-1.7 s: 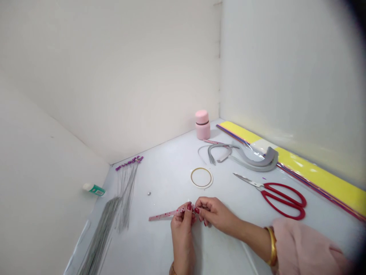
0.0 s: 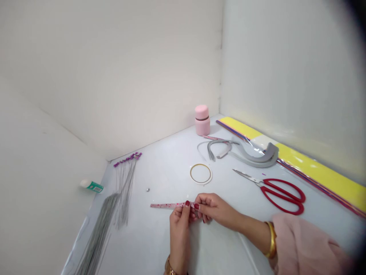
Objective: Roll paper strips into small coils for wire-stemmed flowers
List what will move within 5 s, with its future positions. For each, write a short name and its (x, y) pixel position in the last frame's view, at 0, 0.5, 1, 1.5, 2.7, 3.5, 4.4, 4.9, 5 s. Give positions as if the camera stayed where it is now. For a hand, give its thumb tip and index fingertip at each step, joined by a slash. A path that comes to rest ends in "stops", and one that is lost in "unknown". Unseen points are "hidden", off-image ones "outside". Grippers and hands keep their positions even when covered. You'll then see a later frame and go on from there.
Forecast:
pink patterned paper strip: (174, 205) (175, 202) (179, 195) (182, 190) (193, 193) (193, 206) (196, 221) (195, 208) (195, 208)
left hand: (190, 203)/(195, 210) (191, 204)/(194, 213) (192, 205)/(195, 213) (193, 209)/(195, 203) (189, 205)/(190, 205) (191, 205)/(191, 204) (189, 205)/(190, 205) (189, 210)/(191, 208) (189, 210)/(192, 208)

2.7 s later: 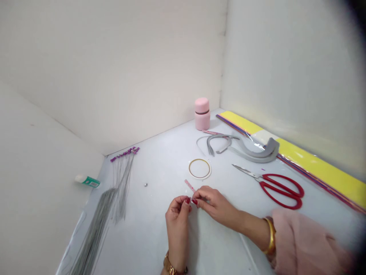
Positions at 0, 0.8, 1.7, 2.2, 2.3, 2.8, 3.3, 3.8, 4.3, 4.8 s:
pink patterned paper strip: (192, 189) (192, 201) (194, 216) (194, 204) (194, 204) (194, 202) (199, 215) stops

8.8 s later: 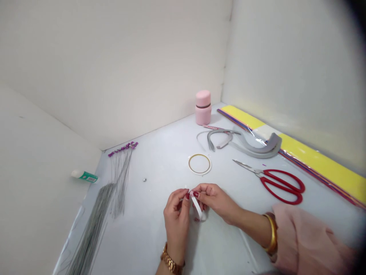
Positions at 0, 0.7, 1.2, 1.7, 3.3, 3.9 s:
pink patterned paper strip: (197, 207) (202, 214) (203, 209) (201, 206) (198, 195) (199, 196)
small white packet with orange print: hidden hidden (334, 180) (334, 180) hidden (238, 135)
red-handled scissors: (271, 180) (271, 180) (271, 180) (271, 180) hidden (261, 179)

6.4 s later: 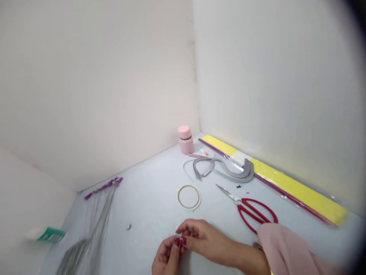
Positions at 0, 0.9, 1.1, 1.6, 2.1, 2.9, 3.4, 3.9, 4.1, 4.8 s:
right hand: (182, 240)/(178, 239) (185, 238)/(186, 244) (185, 238)/(186, 245) (185, 236)/(186, 246) (185, 240)/(189, 249) (184, 242)/(190, 251) (183, 239)/(187, 247) (183, 240)/(188, 247) (183, 238)/(186, 248) (184, 241)/(189, 251)

